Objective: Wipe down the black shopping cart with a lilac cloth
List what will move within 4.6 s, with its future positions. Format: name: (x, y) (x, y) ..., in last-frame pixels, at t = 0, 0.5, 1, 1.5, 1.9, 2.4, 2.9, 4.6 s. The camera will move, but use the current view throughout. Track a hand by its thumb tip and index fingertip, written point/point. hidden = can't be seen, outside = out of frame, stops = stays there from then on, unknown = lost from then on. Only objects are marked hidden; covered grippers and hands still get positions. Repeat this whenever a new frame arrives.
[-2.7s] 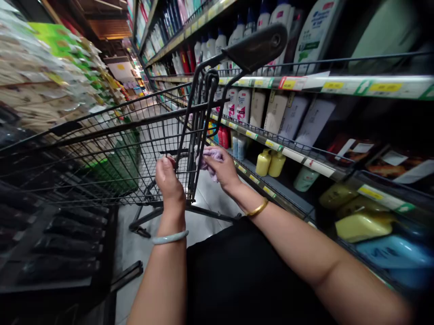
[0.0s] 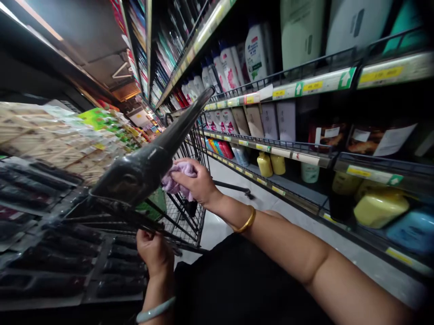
black shopping cart: (159, 185) (165, 189) (126, 196) (99, 236) (97, 260) (92, 265) (122, 240) (119, 246)
lilac cloth: (178, 179) (172, 183) (209, 146) hidden (102, 153) (46, 181) outside (128, 189)
left hand: (162, 223)/(152, 232) (152, 239)/(129, 238) (160, 205)/(115, 186) (150, 204)/(116, 189) (144, 217)/(105, 201) (124, 234)/(85, 218) (106, 236)/(73, 216) outside
right hand: (168, 173)/(171, 166) (168, 182)/(170, 175) (214, 154)/(205, 120) unknown

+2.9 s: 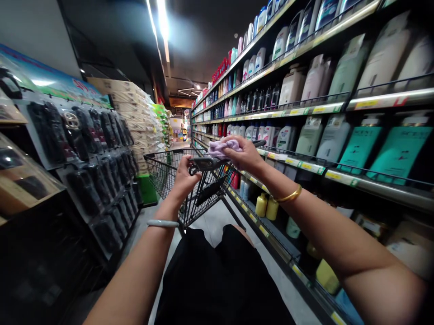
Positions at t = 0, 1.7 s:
black shopping cart: (189, 183) (200, 181)
lilac cloth: (222, 148) (213, 162)
left hand: (198, 174)/(193, 159) (177, 144)/(182, 156)
right hand: (222, 151)/(221, 147) (193, 147)/(198, 149)

